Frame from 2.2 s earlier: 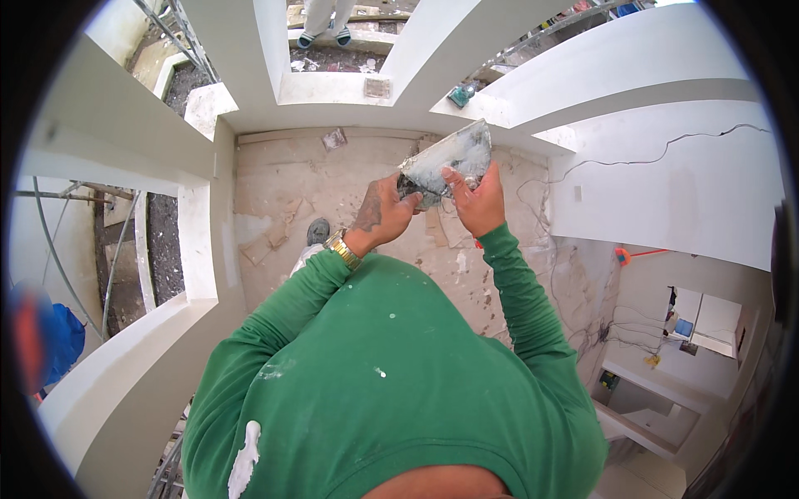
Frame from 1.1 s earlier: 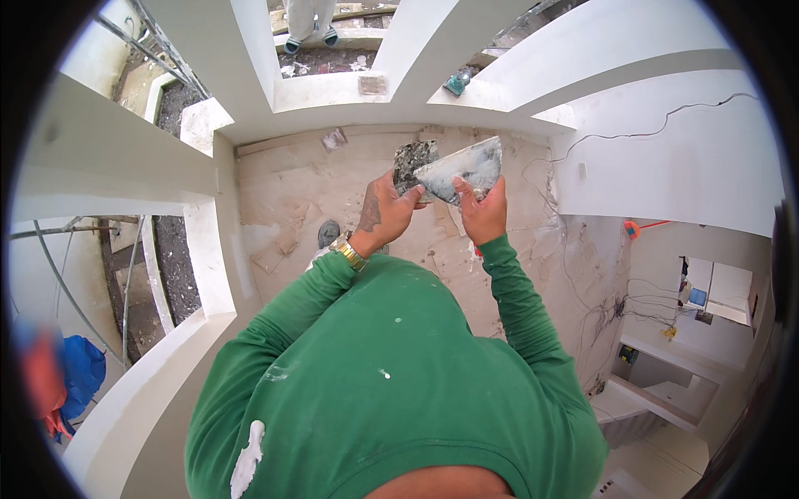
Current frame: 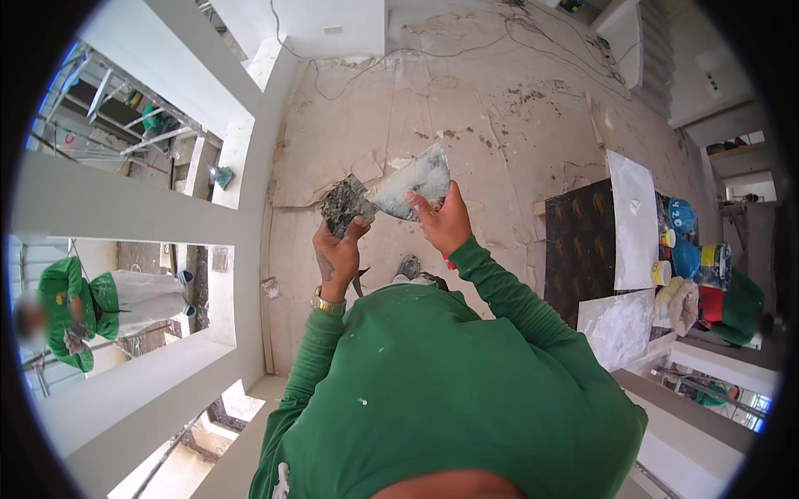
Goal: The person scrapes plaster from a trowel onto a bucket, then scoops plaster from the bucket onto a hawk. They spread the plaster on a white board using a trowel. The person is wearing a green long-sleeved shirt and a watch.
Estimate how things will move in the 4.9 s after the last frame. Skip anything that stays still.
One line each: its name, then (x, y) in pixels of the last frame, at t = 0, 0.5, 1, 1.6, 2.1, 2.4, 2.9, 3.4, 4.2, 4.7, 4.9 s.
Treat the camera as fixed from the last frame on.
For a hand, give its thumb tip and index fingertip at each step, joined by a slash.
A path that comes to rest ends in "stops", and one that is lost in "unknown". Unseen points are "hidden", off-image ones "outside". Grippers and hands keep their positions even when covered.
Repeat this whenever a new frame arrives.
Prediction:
wide putty knife with orange handle: (418, 190) (512, 190) (580, 122) (614, 89) (628, 84) (635, 92) (649, 121) (671, 136) (702, 176) (716, 203) (722, 214)
plaster-crusted rectangular metal scraper: (347, 205) (480, 183) (559, 102) (595, 60) (622, 85) (631, 90) (643, 118) (667, 134) (697, 173) (711, 200) (714, 209)
left hand: (357, 217)/(355, 209) (462, 178)/(480, 171) (552, 87)/(555, 92) (595, 63)/(595, 63) (617, 80)/(621, 82) (629, 87)/(630, 90) (643, 117)/(642, 119) (667, 135)/(665, 136) (699, 175)/(697, 176) (713, 203)/(711, 204) (716, 214)/(715, 216)
right hand: (413, 192)/(430, 189) (513, 180)/(508, 186) (574, 117)/(577, 123) (608, 89)/(610, 90) (622, 84)/(624, 85) (628, 90)/(632, 93) (640, 115)/(644, 120) (666, 134)/(668, 136) (698, 172)/(700, 176) (713, 199)/(715, 203) (719, 209)/(721, 214)

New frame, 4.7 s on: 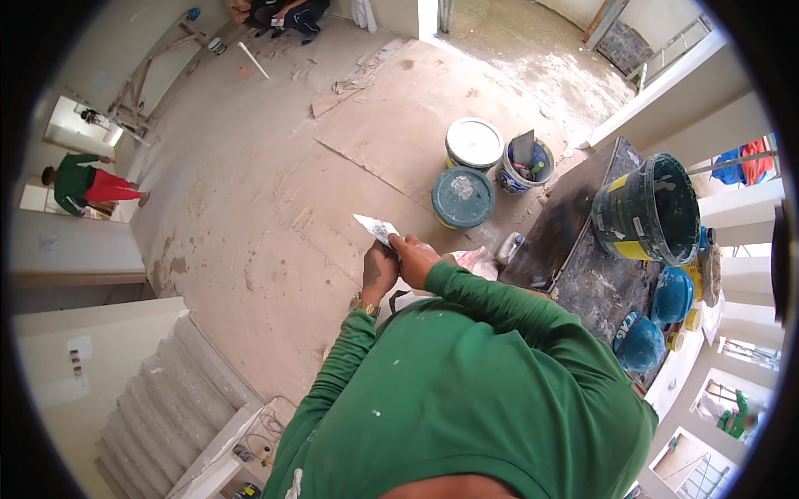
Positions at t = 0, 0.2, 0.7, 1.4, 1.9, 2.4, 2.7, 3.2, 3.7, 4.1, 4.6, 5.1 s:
wide putty knife with orange handle: (380, 232) (364, 183) (413, 119) (457, 140) (330, 309) (395, 335) (419, 361) (394, 324) (373, 260) (367, 270) (417, 321) (641, 321)
plaster-crusted rectangular metal scraper: (388, 251) (370, 210) (354, 120) (374, 72) (358, 94) (467, 128) (597, 129) (626, 209) hidden hidden hidden hidden
left hand: (393, 243)/(395, 242) (371, 193)/(374, 189) (353, 113)/(355, 109) (378, 71)/(383, 68) (369, 90)/(368, 95) (470, 129)/(475, 129) (600, 132)/(605, 132) (628, 200)/(630, 203) (606, 205)/(607, 212) (621, 210)/(622, 216) (620, 233)/(617, 233) (643, 228)/(645, 230)
right hand: (406, 263)/(393, 241) (390, 213)/(378, 189) (403, 133)/(422, 127) (444, 154)/(456, 153) (324, 297)/(321, 299) (388, 332)/(386, 331) (412, 353)/(409, 352) (393, 312)/(392, 311) (376, 243)/(377, 242) (369, 247)/(365, 243) (418, 304)/(416, 303) (639, 323)/(630, 324)

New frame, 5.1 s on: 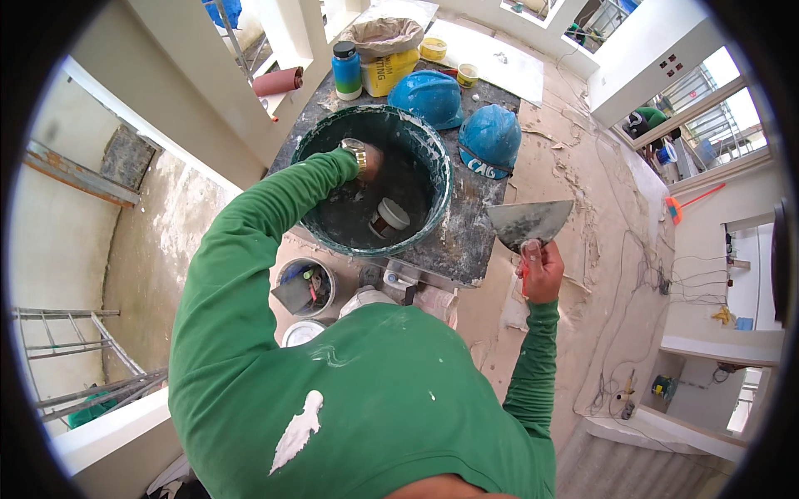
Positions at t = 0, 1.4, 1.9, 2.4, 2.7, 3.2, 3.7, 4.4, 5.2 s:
wide putty knife with orange handle: (528, 232) hidden hidden hidden hidden hidden hidden (383, 226) (375, 227)
plaster-crusted rectangular metal scraper: hidden (322, 128) (329, 133) (333, 135) (335, 137) (327, 136) (329, 137) (336, 137) (335, 144)
left hand: (365, 177)/(364, 170) (333, 129)/(331, 106) (330, 128)/(327, 108) (332, 128)/(329, 108) (333, 130)/(329, 111) (328, 127)/(326, 108) (323, 127)/(322, 110) (330, 129)/(330, 115) (327, 130)/(331, 118)
right hand: (537, 245)/(531, 245) (362, 228)/(371, 225) (356, 229)/(365, 225) (355, 232)/(363, 229) (351, 235)/(360, 231) (341, 224)/(349, 218) (360, 231)/(368, 222) (356, 224)/(361, 215) (353, 220)/(354, 209)

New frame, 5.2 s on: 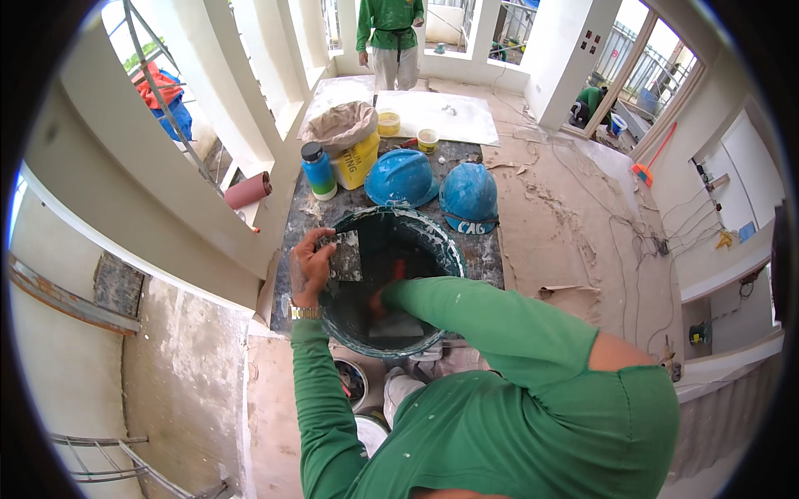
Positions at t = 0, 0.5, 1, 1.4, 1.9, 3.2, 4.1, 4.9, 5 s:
wide putty knife with orange handle: (396, 318) (395, 319) (390, 289) (389, 317) (361, 300) (400, 298) (377, 227) (405, 256) (399, 263)
plaster-crusted rectangular metal scraper: (341, 256) (345, 247) (340, 248) (340, 247) (343, 243) hidden (323, 255) (354, 256) (357, 247)
left hand: (330, 244)/(329, 231) (332, 240)/(330, 232) (329, 240)/(327, 232) (332, 237)/(329, 227) (330, 238)/(326, 229) (349, 288)/(341, 284) (321, 263)/(313, 266) (346, 244)/(357, 248) (351, 245)/(364, 249)
right hand: (374, 317)/(370, 306) (376, 315)/(369, 304) (373, 315)/(364, 304) (370, 311)/(359, 299) (355, 285)/(345, 274) (399, 277)/(397, 255) (390, 244)/(389, 229) (420, 280)/(397, 243) (409, 284)/(391, 248)

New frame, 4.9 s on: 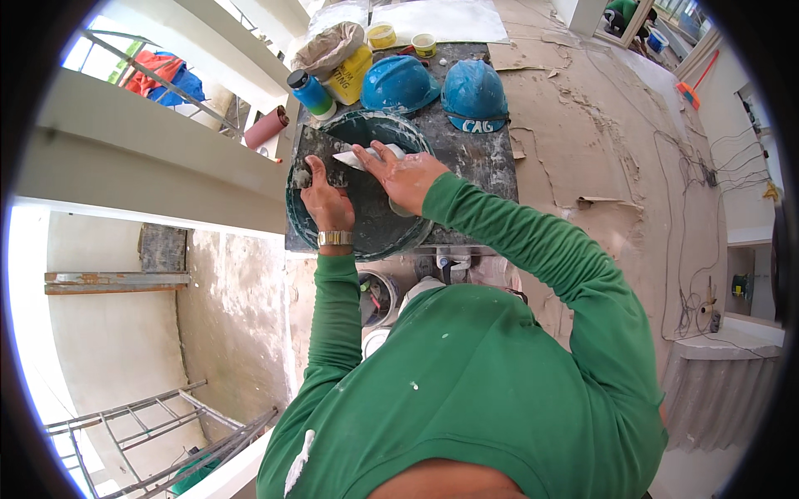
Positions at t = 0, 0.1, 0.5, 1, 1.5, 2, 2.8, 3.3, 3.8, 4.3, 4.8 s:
wide putty knife with orange handle: (370, 157) (366, 164) (353, 157) (347, 158) (350, 158) (351, 146) (367, 171) (394, 124) (382, 139) (372, 138) (358, 163)
plaster-crusted rectangular metal scraper: (320, 165) (321, 156) (309, 165) (313, 170) (320, 167) (327, 153) (329, 151) (361, 159) (357, 162) (352, 164) (351, 150)
left hand: (308, 155)/(324, 157) (313, 155)/(331, 157) (322, 166)/(330, 170) (321, 172)/(336, 168) (324, 171)/(340, 169) (328, 160)/(343, 155) (322, 160)/(343, 152) (361, 155)/(361, 141) (383, 166)/(357, 137) (367, 162)/(361, 150) (362, 160)/(351, 144)
right hand: (391, 179)/(358, 146) (380, 185)/(355, 151) (362, 190)/(350, 154) (377, 193)/(360, 155) (377, 195)/(364, 158) (378, 191)/(364, 150) (387, 199)/(366, 165) (421, 143)/(382, 122) (407, 162)/(363, 139) (402, 164)/(356, 133) (389, 179)/(360, 150)

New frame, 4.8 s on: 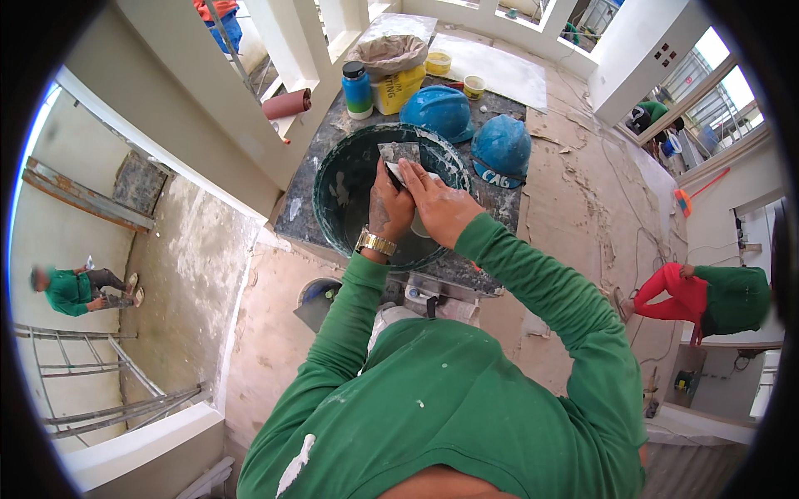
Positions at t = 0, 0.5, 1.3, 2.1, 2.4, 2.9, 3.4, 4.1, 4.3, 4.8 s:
wide putty knife with orange handle: (403, 173) (407, 172) (413, 157) (406, 160) (398, 146) (442, 159) (443, 158) (381, 192) (393, 175) (391, 166)
plaster-crusted rectangular metal scraper: (399, 158) (400, 160) (407, 177) (374, 160) (372, 160) (413, 159) (403, 171) (381, 162) (376, 164) (377, 152)
left hand: (407, 171)/(401, 152) (419, 175)/(407, 155) (426, 178)/(409, 155) (399, 178)/(396, 163) (398, 176)/(398, 160) (388, 179)/(400, 152) (388, 175)/(391, 165) (380, 191)/(383, 175) (385, 191)/(385, 173) (396, 182)/(389, 160)
right hand: (426, 199)/(410, 162) (422, 194)/(406, 163) (423, 189)/(410, 156) (416, 182)/(404, 148) (403, 178)/(398, 144) (431, 149)/(428, 144) (437, 173)/(433, 153) (402, 211)/(384, 175) (410, 200)/(396, 164) (407, 185)/(397, 151)

